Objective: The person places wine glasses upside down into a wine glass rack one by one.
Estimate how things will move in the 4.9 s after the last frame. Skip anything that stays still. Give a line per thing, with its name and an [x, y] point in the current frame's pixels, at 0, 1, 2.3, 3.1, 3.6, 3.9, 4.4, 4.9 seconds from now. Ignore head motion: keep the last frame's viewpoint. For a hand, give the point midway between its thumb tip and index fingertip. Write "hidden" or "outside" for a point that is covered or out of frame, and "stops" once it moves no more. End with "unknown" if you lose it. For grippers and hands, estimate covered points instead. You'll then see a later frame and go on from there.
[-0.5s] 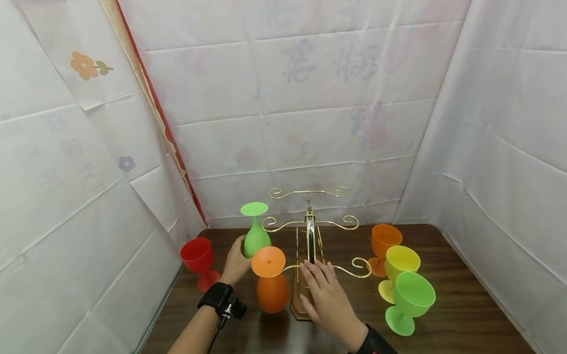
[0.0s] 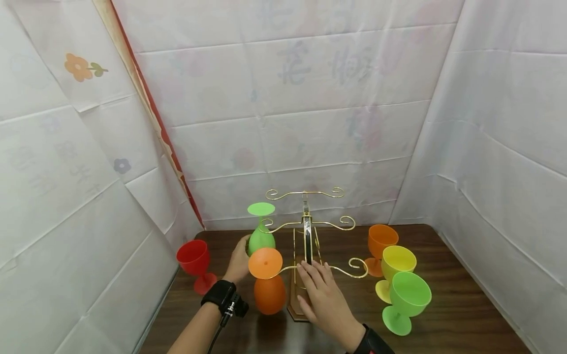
green plastic wine glass: [261, 234] [272, 238] [262, 238] [265, 239] stops
left hand: [250, 245] [259, 248] [251, 248] [252, 250] [256, 248] [256, 247] [249, 252] [236, 262]

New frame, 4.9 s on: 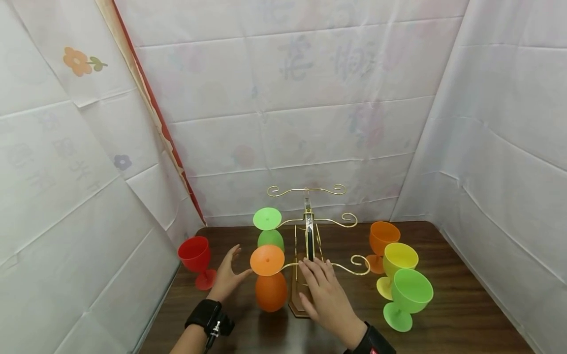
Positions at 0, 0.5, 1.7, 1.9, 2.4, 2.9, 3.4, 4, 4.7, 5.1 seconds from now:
red plastic wine glass: [198, 260] [198, 260] [198, 260] [198, 260] [196, 260] [198, 258] [198, 255] [207, 259] [217, 266] [220, 276]
left hand: [237, 259] [223, 272] [183, 282] [179, 278] [184, 265] [188, 258] [189, 254] [196, 261] [208, 268] [212, 278]

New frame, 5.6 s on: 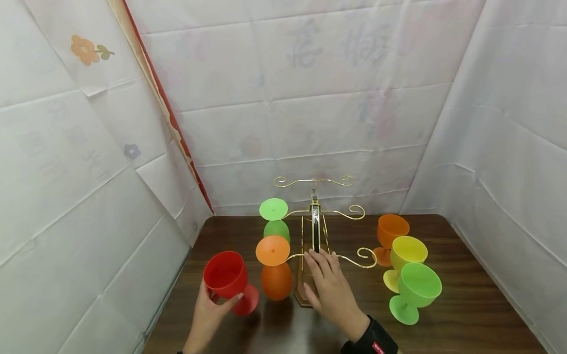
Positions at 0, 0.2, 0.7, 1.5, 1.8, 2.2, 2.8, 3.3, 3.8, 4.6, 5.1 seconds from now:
red plastic wine glass: [229, 279] [231, 282] [229, 286] [257, 305] [267, 305] [283, 308] [309, 315] [312, 326] [306, 327] [303, 326] [306, 315]
left hand: [222, 281] [224, 284] [223, 288] [250, 303] [261, 304] [278, 308] [302, 317] [283, 304] [294, 313] [294, 324] [292, 318]
right hand: [299, 271] [298, 270] [299, 271] [299, 272] [299, 271] [305, 278] [303, 314] [306, 326] outside outside [311, 326]

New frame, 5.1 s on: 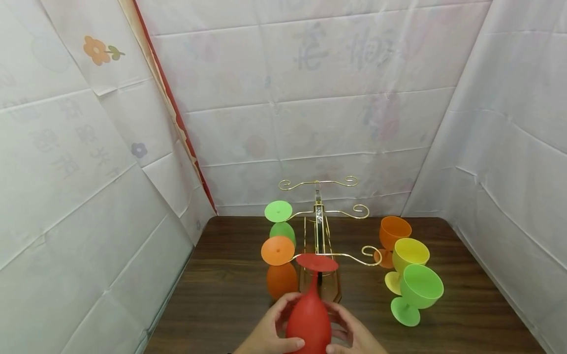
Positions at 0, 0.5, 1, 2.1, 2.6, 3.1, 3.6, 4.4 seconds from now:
red plastic wine glass: [311, 313] [313, 315] [313, 315] [261, 297] [247, 291] [237, 278] [229, 252] [245, 220]
left hand: [297, 315] [299, 319] [297, 323] [255, 302] [240, 297] [228, 283] [220, 259] [235, 226]
right hand: [316, 323] [311, 322] [306, 322] [301, 282] [303, 270] [304, 267] stops

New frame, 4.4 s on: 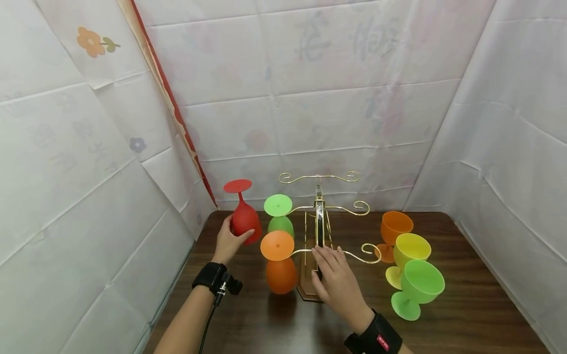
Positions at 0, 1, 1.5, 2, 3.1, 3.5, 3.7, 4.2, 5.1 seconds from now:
red plastic wine glass: [245, 216] [254, 201] [259, 196] [263, 194] [274, 190] [281, 189] [284, 189] [286, 190] [278, 189]
left hand: [235, 222] [246, 209] [251, 205] [255, 204] [263, 199] [267, 198] [270, 198] [272, 198] [265, 199]

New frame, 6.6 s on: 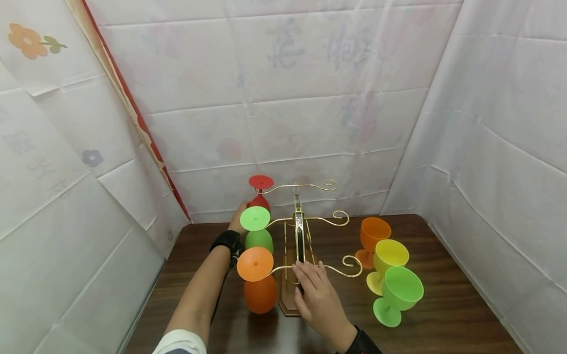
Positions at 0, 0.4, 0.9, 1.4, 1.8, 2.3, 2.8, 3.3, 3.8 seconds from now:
left hand: [246, 208] [246, 207] [240, 209] [229, 213] [222, 222] [221, 235] [218, 255] [219, 277] [223, 297]

